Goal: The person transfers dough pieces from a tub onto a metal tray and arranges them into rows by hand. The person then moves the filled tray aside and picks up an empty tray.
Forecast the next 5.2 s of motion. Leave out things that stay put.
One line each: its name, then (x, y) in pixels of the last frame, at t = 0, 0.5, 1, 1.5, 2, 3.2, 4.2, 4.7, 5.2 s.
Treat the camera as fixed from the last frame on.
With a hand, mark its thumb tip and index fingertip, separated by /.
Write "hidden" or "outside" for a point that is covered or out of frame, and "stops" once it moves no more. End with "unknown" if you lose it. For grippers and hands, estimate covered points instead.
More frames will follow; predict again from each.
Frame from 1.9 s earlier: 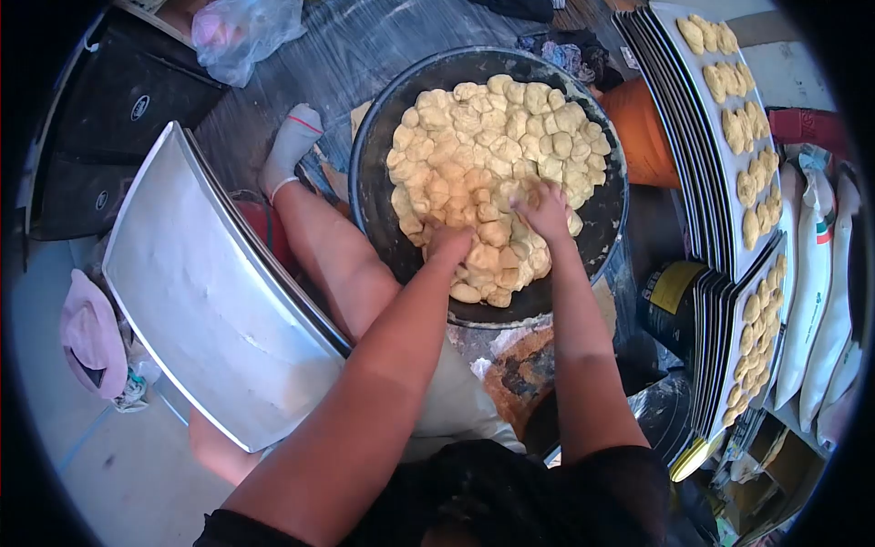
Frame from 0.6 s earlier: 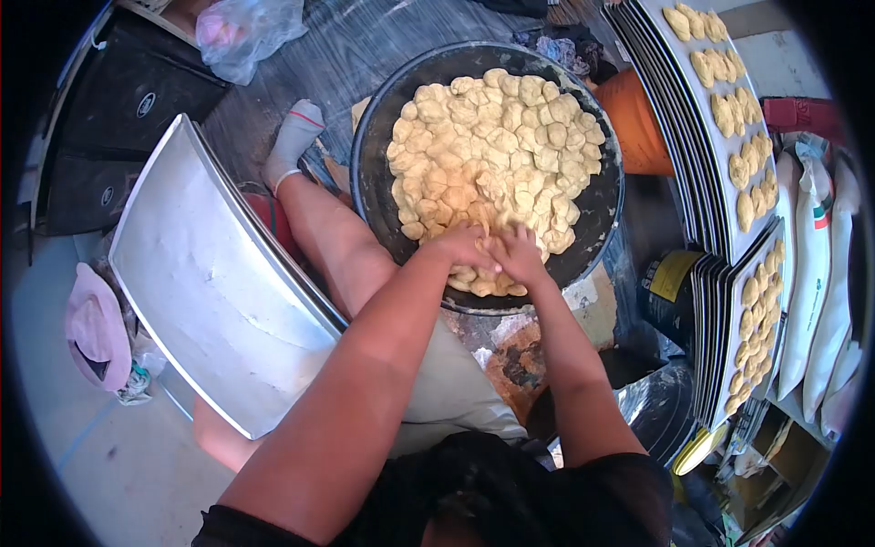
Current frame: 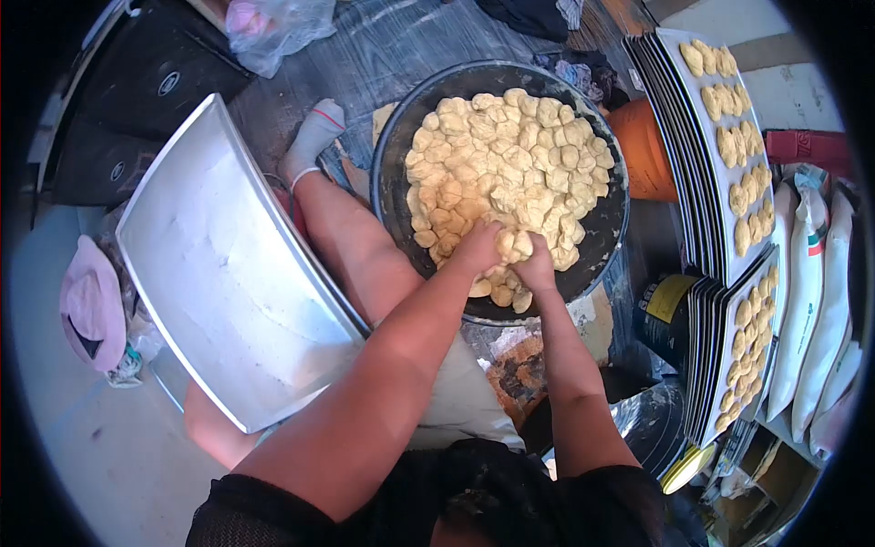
clump of dough pieces: (511, 245) (422, 196) (225, 301) (258, 313) stops
dough piece: hidden hidden hidden (128, 258) (132, 238) stops
dough piece: hidden hidden hidden (167, 272) (140, 222) (138, 222) (150, 213) stops
dough piece: hidden hidden hidden hidden (195, 230) (167, 185) stops
dough piece: hidden hidden hidden hidden hidden (170, 169) (191, 157) stops
left hand: (497, 260)/(503, 225) (368, 322)/(317, 218) (206, 361)/(178, 323) (127, 267)/(124, 259) (134, 247)/(123, 237) (143, 252)/(132, 229) (143, 289)/(138, 282) (156, 279)/(143, 270) (186, 250)/(165, 218)
right hand: (507, 260)/(522, 230) (410, 315)/(410, 237) (225, 356)/(182, 318) (166, 291)/(156, 255) (193, 249)/(181, 225) (165, 173)/(159, 151) (191, 306)/(181, 275) (180, 236)/(174, 211) (209, 200)/(213, 182)

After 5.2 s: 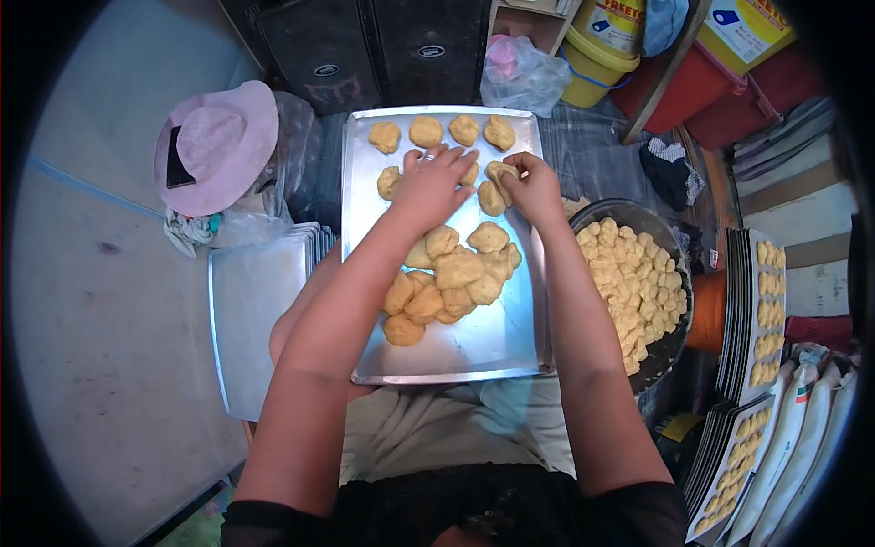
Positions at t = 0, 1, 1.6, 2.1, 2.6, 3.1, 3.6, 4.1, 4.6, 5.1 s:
dough piece: hidden (372, 243) (390, 224) stops
dough piece: hidden hidden (422, 251) (426, 232) stops
dough piece: hidden (499, 229) (458, 216) (468, 222) stops
left hand: (470, 189)/(473, 153) (382, 249)/(372, 228) (391, 253)/(387, 221) (430, 236)/(419, 227) (454, 228)/(456, 201) (471, 239)/(476, 226) (438, 182)/(441, 165) (432, 249)/(437, 227) (409, 295)/(401, 279) (389, 243)/(389, 214)
right hand: (500, 173)/(507, 165) (503, 242)/(503, 230) (469, 223)/(466, 220) (471, 267)/(482, 257) (503, 207)/(515, 186) (521, 174)/(524, 159) (497, 183)/(505, 160) (501, 220)/(510, 213) (492, 299)/(497, 278) (472, 236)/(461, 222)

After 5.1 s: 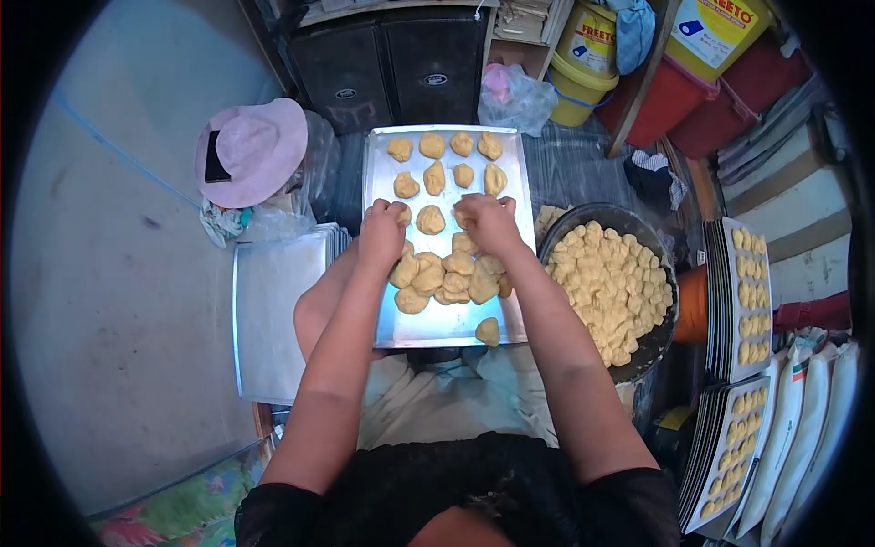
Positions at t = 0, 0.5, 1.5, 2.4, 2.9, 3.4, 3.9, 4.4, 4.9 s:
small handful of dough pieces: hidden hidden (491, 289) (489, 302) (489, 302) (489, 303) (544, 301) hidden hidden
dough piece: hidden hidden (465, 245) (465, 245) (465, 245) (465, 245) (465, 245) (465, 245) (492, 250)
dough piece: hidden hidden hidden (400, 304) (406, 309) (406, 308) (417, 318) stops
left hand: (402, 228)/(403, 205) (424, 207)/(425, 190) (430, 328)/(434, 309) (415, 308)/(390, 290) (420, 314)/(399, 296) (422, 313)/(400, 290) (525, 319)/(518, 301) (413, 286)/(408, 274) (434, 266)/(433, 256)
right hand: (468, 221)/(459, 211) (485, 214)/(488, 198) (492, 309)/(491, 279) (480, 323)/(490, 290) (480, 323)/(490, 291) (480, 323)/(490, 293) (532, 314)/(551, 291) (573, 285)/(584, 265) (492, 252)/(498, 245)

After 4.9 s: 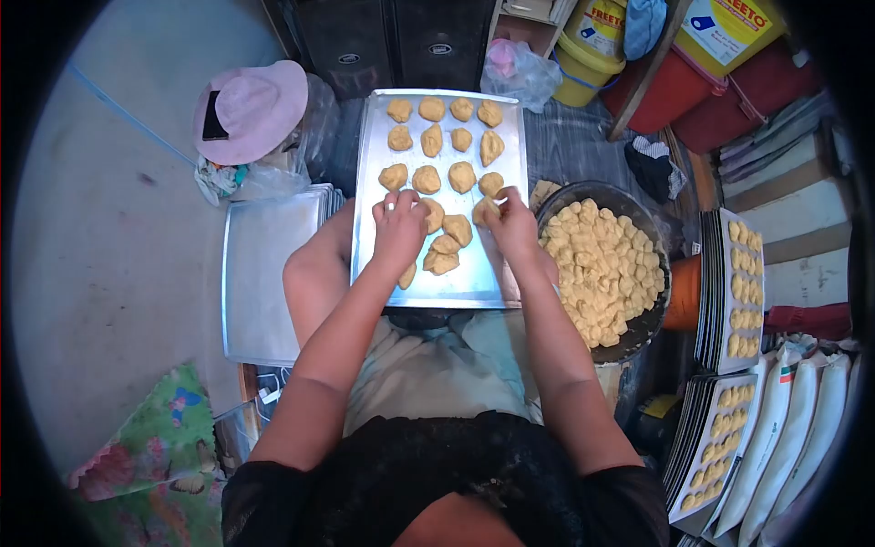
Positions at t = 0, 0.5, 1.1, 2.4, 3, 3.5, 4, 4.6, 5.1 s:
dough piece: (392, 207) (392, 207) (392, 207) (392, 207) (394, 206) (392, 211) (393, 214) (347, 232) (366, 252)
dough piece: (457, 228) (460, 210) stops
dough piece: hidden hidden (394, 241) (389, 247) (389, 253) (389, 253) (389, 253) (389, 253) (389, 212)
dough piece: (406, 275) (406, 275) (405, 271) (424, 262) stops
dough piece: hidden (444, 244) (457, 256) hidden (483, 264) (482, 263) hidden hidden hidden
left hand: (426, 224)/(425, 214) (422, 220)/(419, 206) (401, 268)/(395, 245) (391, 266)/(394, 247) (402, 206)/(391, 201) (399, 208)/(386, 202) (395, 214)/(388, 205) (354, 225)/(354, 215) (392, 216)/(378, 214)
right hand: (485, 213)/(492, 207) (456, 216)/(464, 201) (441, 260)/(459, 247) (450, 281)/(451, 251) (485, 263)/(492, 247) (480, 264)/(486, 247) (448, 280)/(449, 247) (447, 277)/(458, 248) (445, 280)/(453, 255)

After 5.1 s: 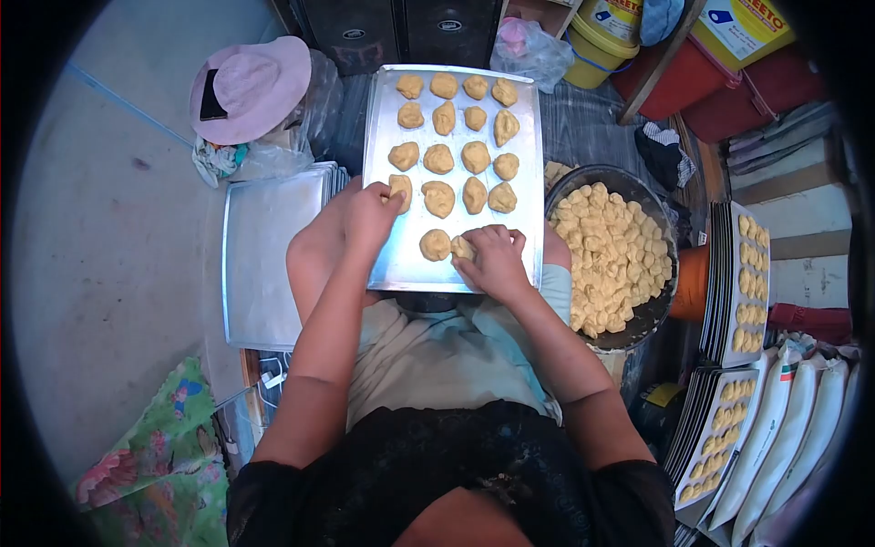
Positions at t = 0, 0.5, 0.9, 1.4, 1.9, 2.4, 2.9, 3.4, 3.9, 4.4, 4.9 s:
dough piece: (375, 234) (393, 253) (355, 249) (395, 250) (436, 251) (474, 252) stops
dough piece: (435, 245) (435, 245) (395, 246) stops
dough piece: (462, 248) (465, 249) (467, 249) (460, 244) (438, 244) stops
left hand: (402, 196)/(387, 194) (397, 250)/(399, 239) (355, 237)/(364, 230) (404, 255)/(394, 236) (410, 256)/(403, 232) (484, 254)/(478, 241) (456, 218)/(452, 200) (445, 180)/(443, 156) (419, 163)/(412, 138) (434, 177)/(433, 161) (467, 209)/(470, 193)
right hand: (458, 264)/(466, 238) (437, 259)/(436, 228) (396, 258)/(399, 236) (456, 256)/(461, 235) (490, 248)/(498, 225) (506, 247)/(511, 226) (474, 215)/(472, 184) (490, 173)/(490, 140) (506, 171)/(508, 148) (507, 169)/(510, 151) (506, 202)/(504, 183)

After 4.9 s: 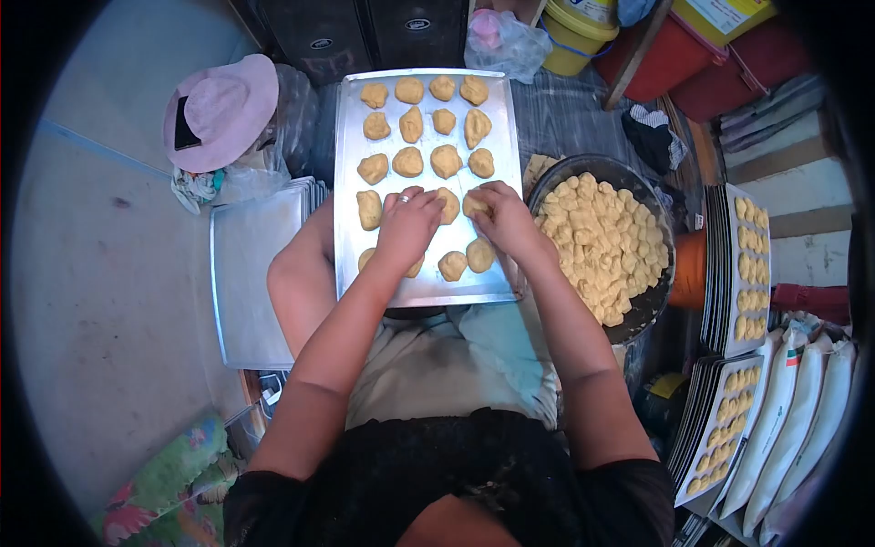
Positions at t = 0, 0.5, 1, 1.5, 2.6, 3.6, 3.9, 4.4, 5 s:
left hand: (440, 220)/(441, 202) (410, 224)/(410, 203) (421, 268)/(420, 255) (359, 372)/(351, 364) (446, 511)/(467, 511) (451, 519)/(469, 518) (458, 532)/(475, 529) (436, 537)/(454, 531) (339, 459)/(357, 464)
right hand: (480, 209)/(476, 188) (478, 271)/(471, 243) (455, 273)/(448, 243) (419, 352)/(400, 327) outside (484, 538)/(446, 536) (482, 537)/(453, 532) (457, 530)/(418, 530) (426, 464)/(399, 451)

